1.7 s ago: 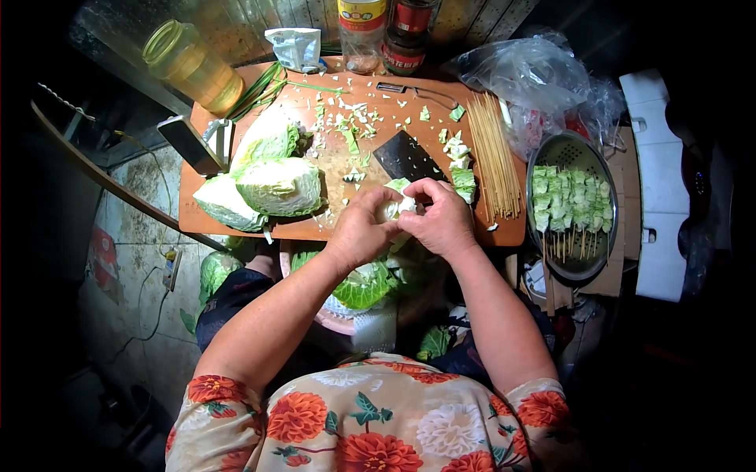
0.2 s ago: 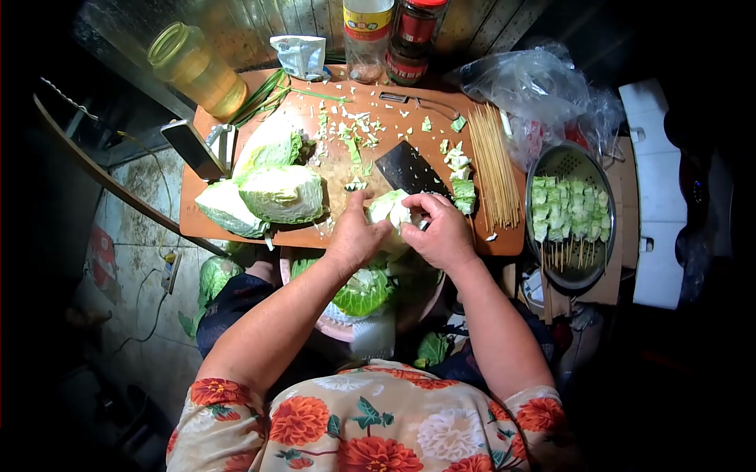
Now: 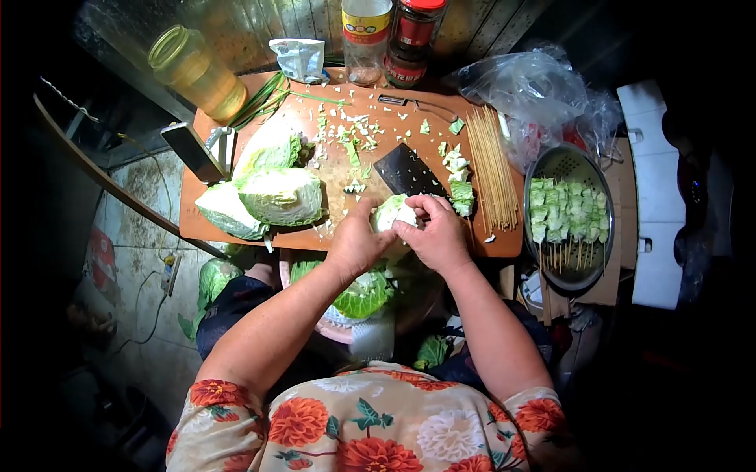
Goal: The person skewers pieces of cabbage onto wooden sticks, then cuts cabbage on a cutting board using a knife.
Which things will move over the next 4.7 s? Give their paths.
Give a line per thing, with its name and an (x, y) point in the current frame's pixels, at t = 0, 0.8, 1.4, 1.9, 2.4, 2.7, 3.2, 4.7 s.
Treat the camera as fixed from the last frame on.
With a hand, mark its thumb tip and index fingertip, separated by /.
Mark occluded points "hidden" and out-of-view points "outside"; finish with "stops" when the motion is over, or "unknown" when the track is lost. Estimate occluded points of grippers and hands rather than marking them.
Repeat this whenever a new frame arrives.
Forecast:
cleaver with wooden handle: (408, 172) (408, 172) (408, 172) (408, 172) (424, 191) (413, 214) (415, 222) (406, 230)
cabbage wedge: (392, 215) (393, 228) (352, 163) (339, 156) stops
pale cabbage chunk: hidden (422, 224) (415, 204) (383, 231) (394, 217) (402, 212) (401, 212) (395, 218)
left hand: (386, 230)/(377, 201) (383, 228)/(375, 211) (338, 159)/(328, 134) (355, 229)/(343, 219) (374, 218)/(366, 209) (384, 209)/(371, 201) (382, 205)/(372, 204) (367, 208)/(365, 213)
right hand: (400, 225)/(409, 205) (423, 221)/(422, 207) (414, 213)/(418, 200) (395, 229)/(396, 214) (440, 251)/(450, 221) (428, 282)/(436, 257) (432, 285)/(438, 263) (421, 278)/(428, 267)

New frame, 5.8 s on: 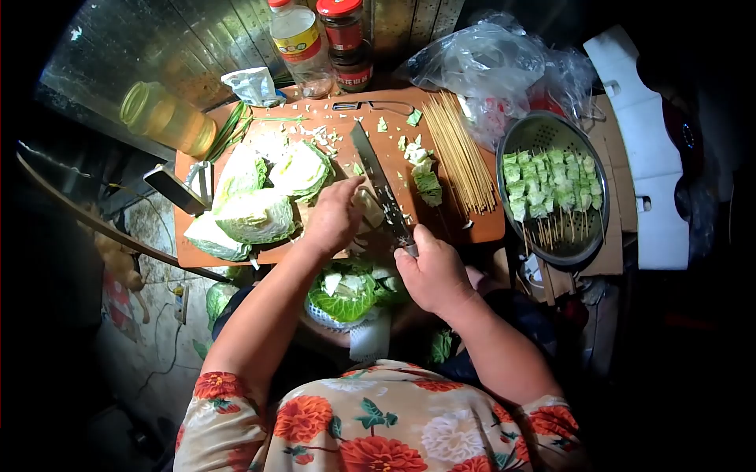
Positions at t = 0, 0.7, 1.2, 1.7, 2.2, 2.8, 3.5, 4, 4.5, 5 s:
cleaver with wooden handle: (382, 188) (376, 205) (365, 197) (383, 185) (361, 215) (362, 213) (355, 224) stops
pale cabbage chunk: (364, 221) (364, 221) (364, 221) (364, 221) (352, 232) (347, 232) stops
small cabbage cube: hidden (374, 189) (374, 189) (391, 183) stops
left hand: (360, 205)/(361, 183) (356, 197)/(348, 192) (356, 198)/(348, 191) (344, 204)/(333, 187) (338, 234)/(336, 220) (328, 233)/(330, 223) (334, 232)/(334, 223) (332, 228)/(333, 218) stops
right hand: (400, 251)/(412, 245) (398, 263)/(409, 252) (395, 256)/(395, 258) (394, 243)/(406, 239) (393, 275)/(403, 263) (392, 274)/(402, 261) (389, 279)/(400, 266) (393, 276)/(399, 258) (402, 266)/(404, 253) (407, 261)/(408, 251)

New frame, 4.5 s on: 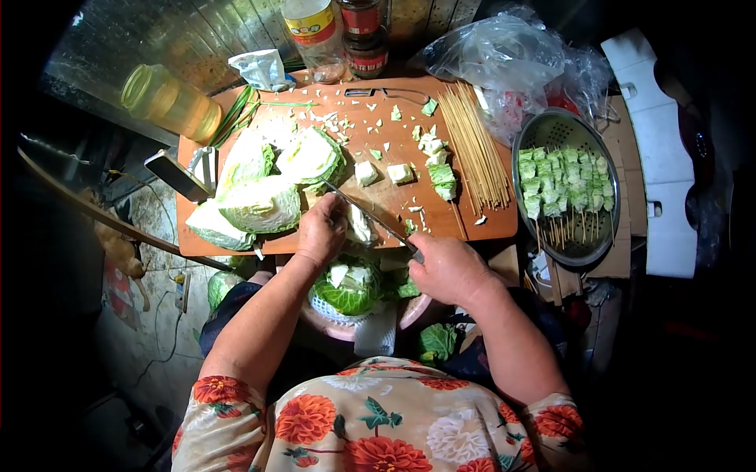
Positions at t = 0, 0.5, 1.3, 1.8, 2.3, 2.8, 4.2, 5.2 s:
cleaver with wooden handle: (369, 216) (372, 214) (377, 209) (375, 204) (367, 217) (364, 217) (321, 271) (278, 262)
pale cabbage chunk: (359, 224) (359, 224) (352, 221) (359, 218) (356, 213) (355, 214) (305, 184) (316, 168)
left hand: (341, 216)/(343, 205) (341, 216)/(343, 206) (339, 229)/(341, 209) (345, 224)/(341, 216) (350, 218)/(343, 220) (351, 218)/(345, 219) (299, 189)/(299, 176) (315, 179)/(309, 160)
right hand: (416, 262)/(418, 248) (420, 257)/(421, 246) (414, 260)/(421, 252) (408, 267)/(417, 255) (400, 274)/(409, 262) (399, 272)/(409, 263) (394, 283)/(390, 254) (452, 210)/(457, 214)

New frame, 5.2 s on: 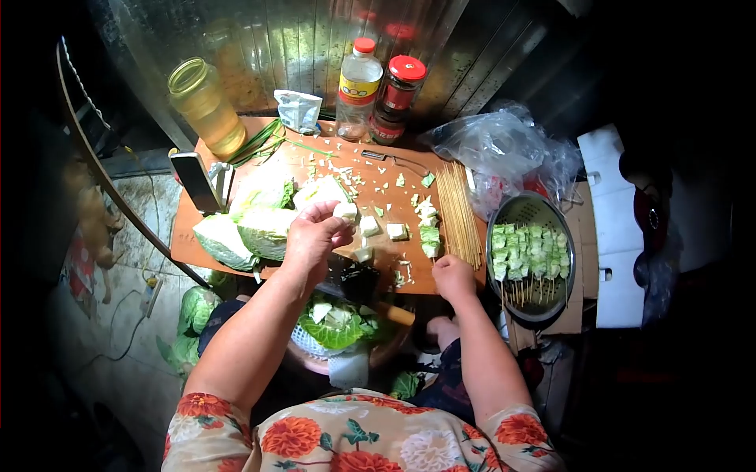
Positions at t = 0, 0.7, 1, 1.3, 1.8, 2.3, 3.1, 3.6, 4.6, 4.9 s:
wooden skewer with cabbage pieces: (430, 237) (367, 254) (363, 255) (361, 259) (364, 260) (356, 258) (339, 261) (367, 268) (335, 264) (341, 269)
pale cabbage chunk: (345, 212) (327, 199) (323, 198) (326, 199) (351, 218) (340, 228) (328, 235) hidden hidden hidden
left hand: (343, 221)/(338, 204) (326, 205)/(320, 193) (323, 206)/(316, 190) (328, 208)/(319, 190) (333, 223)/(341, 209) (318, 190)/(339, 198) (309, 191)/(325, 207) (352, 222)/(361, 230) (303, 196)/(320, 209) (313, 206)/(328, 215)
right hand: (435, 267)/(439, 270) (396, 302)/(402, 298) (392, 303)/(398, 299) (384, 304)/(389, 302) (383, 307)/(387, 310) (382, 300)/(382, 305) (362, 302)/(359, 309) (361, 285)/(366, 268) (359, 308)/(352, 319) (354, 309)/(348, 319)

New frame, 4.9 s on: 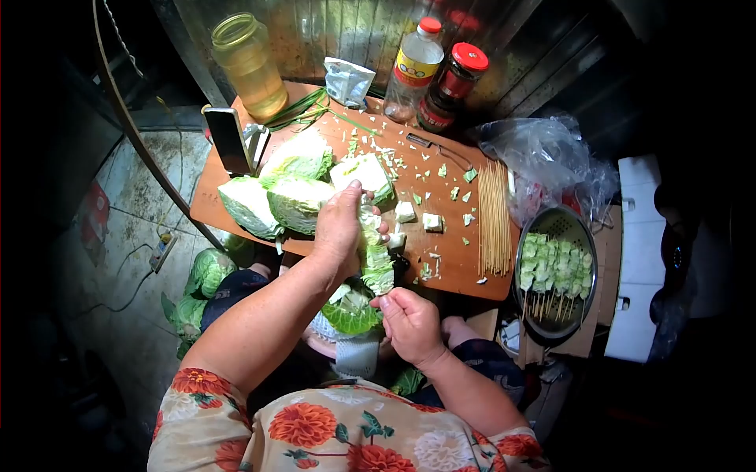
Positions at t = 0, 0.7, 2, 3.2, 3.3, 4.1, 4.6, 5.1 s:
wooden skewer with cabbage pieces: (374, 254) (391, 243) (405, 244) (411, 239) (407, 238) (436, 269) (447, 279) (431, 278)
small pale cabbage piece: (396, 240) hidden (375, 166) (393, 191) (393, 186) (436, 267) (448, 277) (432, 274)
left hand: (356, 182)/(369, 194) (367, 183)/(385, 195) (374, 182)/(373, 169) (371, 187)/(383, 165) (373, 180)/(380, 174) (439, 278)/(440, 257) (441, 287)/(442, 271) (437, 290)/(437, 267)
right hand: (382, 298)/(373, 307) (402, 283)/(392, 293) (422, 290)/(411, 302) (423, 286)/(412, 298) (420, 287)/(409, 299) (446, 282)/(450, 259) (443, 281)/(444, 266) (446, 279)/(441, 270)

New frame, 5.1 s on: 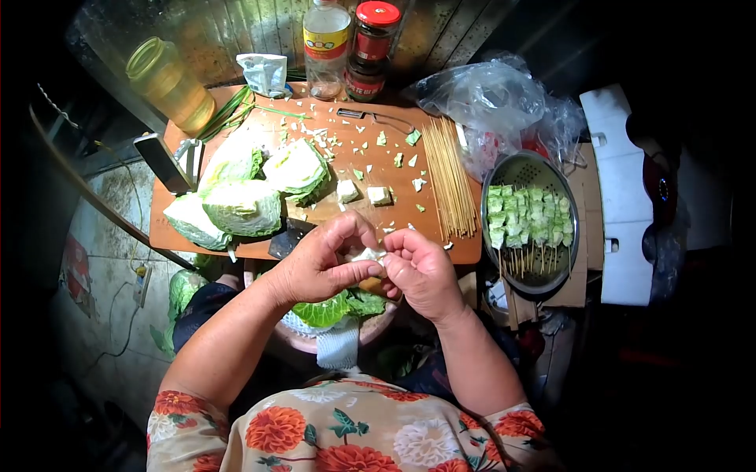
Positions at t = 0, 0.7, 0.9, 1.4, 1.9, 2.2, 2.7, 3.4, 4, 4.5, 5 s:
wooden skewer with cabbage pieces: (367, 260) (362, 273) (323, 255) (309, 229) (328, 237) (326, 240) (451, 196) (585, 228) stops
small pale cabbage piece: (370, 255) (363, 259) (329, 211) (298, 192) (340, 175) (366, 165) (411, 150) (582, 211) (577, 207) hidden hidden
left hand: (375, 272)/(370, 247) (364, 264)/(369, 246) (317, 194)/(334, 190) (281, 173)/(293, 165) (282, 178)/(294, 169) (268, 171)/(272, 163) (310, 181)/(315, 174) (345, 222)/(351, 208) (365, 222)/(367, 211) (340, 201)/(342, 192) (342, 191)/(344, 178)
right hand: (386, 258)/(381, 248) (387, 273)/(382, 275) (384, 280)/(381, 279) (343, 283)/(337, 293) (338, 280)/(335, 277) (341, 284)/(339, 282) (455, 264)/(444, 263) (575, 263)/(574, 262) (583, 262)/(581, 264) (502, 264)/(504, 253) (441, 231)/(444, 227)

